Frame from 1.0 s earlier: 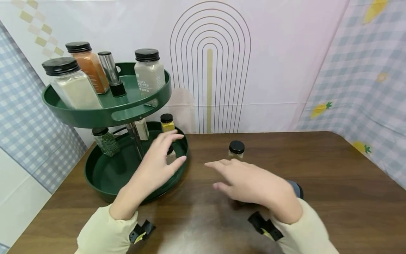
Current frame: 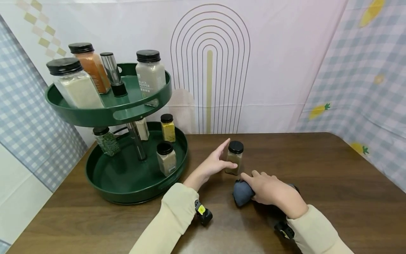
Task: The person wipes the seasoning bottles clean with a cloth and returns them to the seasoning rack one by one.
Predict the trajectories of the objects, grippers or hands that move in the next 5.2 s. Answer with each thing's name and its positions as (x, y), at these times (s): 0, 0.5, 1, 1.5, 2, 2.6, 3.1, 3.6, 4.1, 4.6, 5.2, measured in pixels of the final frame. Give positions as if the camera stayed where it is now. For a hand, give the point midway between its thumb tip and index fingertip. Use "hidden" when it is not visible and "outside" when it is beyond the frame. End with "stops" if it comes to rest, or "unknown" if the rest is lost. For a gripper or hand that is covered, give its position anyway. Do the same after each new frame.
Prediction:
small olive-brown spice jar with black lid: (234, 159) (233, 161) (225, 166) (217, 181) (219, 192) (221, 186) stops
rolled blue-gray cloth: (246, 193) (245, 193) (246, 192) (248, 176) (226, 172) (238, 167) (240, 163) (234, 171) (255, 169) (234, 174) (250, 168)
left hand: (235, 151) (238, 161) (228, 160) (222, 177) (227, 185) (227, 182) (228, 183) stops
right hand: (248, 190) (248, 190) (249, 188) (249, 173) (234, 168) (243, 164) (245, 160) (241, 168) (258, 166) (240, 170) (256, 164)

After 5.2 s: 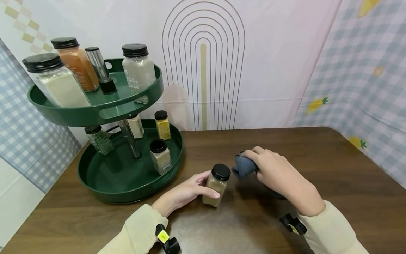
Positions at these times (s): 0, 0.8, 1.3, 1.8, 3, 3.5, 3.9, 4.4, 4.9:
small olive-brown spice jar with black lid: (216, 186) (215, 186) (216, 185) (214, 190) (214, 189) (216, 186) (220, 186) (224, 194) (227, 192)
rolled blue-gray cloth: (246, 166) (232, 171) (245, 162) (225, 172) (228, 174) (236, 170) (248, 161) (232, 176) (249, 173)
left hand: (223, 184) (224, 184) (223, 185) (224, 181) (224, 183) (224, 185) (226, 188) (232, 193) (231, 193)
right hand: (251, 161) (240, 167) (251, 158) (232, 168) (237, 166) (243, 166) (253, 159) (241, 171) (256, 169)

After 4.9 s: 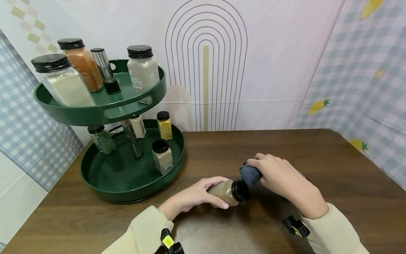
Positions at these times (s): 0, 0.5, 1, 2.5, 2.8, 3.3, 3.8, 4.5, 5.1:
small olive-brown spice jar with black lid: (228, 192) (221, 191) (224, 188) (222, 187) (219, 190) (223, 185) (219, 188) (222, 185) (220, 187)
rolled blue-gray cloth: (251, 174) (235, 174) (246, 169) (240, 169) (236, 176) (252, 176) (235, 173) (253, 164) (232, 167)
left hand: (232, 193) (230, 183) (229, 186) (229, 183) (229, 182) (228, 184) (227, 183) (227, 184) (227, 180)
right hand: (257, 170) (242, 168) (254, 168) (247, 166) (244, 173) (259, 171) (244, 167) (259, 162) (239, 164)

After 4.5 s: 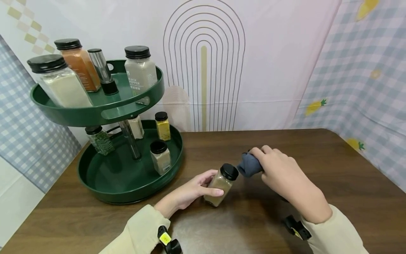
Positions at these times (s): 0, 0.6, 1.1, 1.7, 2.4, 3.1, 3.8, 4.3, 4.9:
rolled blue-gray cloth: (251, 164) (230, 168) (244, 166) (230, 168) (251, 178) (234, 173) (251, 171) (235, 173) (248, 170)
right hand: (257, 162) (237, 165) (250, 164) (239, 165) (255, 171) (242, 170) (258, 167) (243, 169) (257, 169)

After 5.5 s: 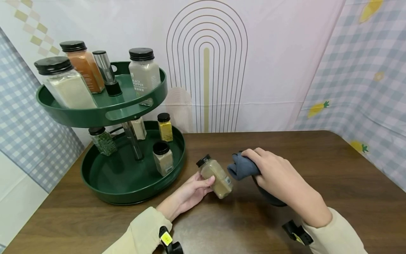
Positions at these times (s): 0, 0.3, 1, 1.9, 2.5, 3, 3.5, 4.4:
small olive-brown spice jar with black lid: (215, 176) (220, 188) stops
rolled blue-gray cloth: (244, 167) (224, 172) (246, 185) (238, 190) (235, 175) (237, 185) (244, 169) (249, 193)
left hand: (218, 171) (221, 180) (220, 181) (223, 184) (224, 183) (221, 184) stops
right hand: (249, 163) (233, 169) (254, 182) (247, 186) (242, 172) (245, 182) (249, 167) (255, 187)

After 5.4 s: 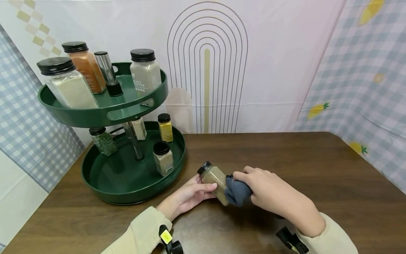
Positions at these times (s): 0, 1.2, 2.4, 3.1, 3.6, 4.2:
small olive-brown spice jar with black lid: (216, 181) (215, 182) (223, 193) (211, 178) (222, 195) (207, 170)
rolled blue-gray cloth: (238, 191) (234, 189) (225, 178) (248, 175) (218, 176) (241, 170)
left hand: (219, 179) (219, 179) (219, 175) (214, 176) (220, 182) (210, 168)
right hand: (247, 187) (241, 186) (231, 174) (254, 171) (225, 174) (247, 168)

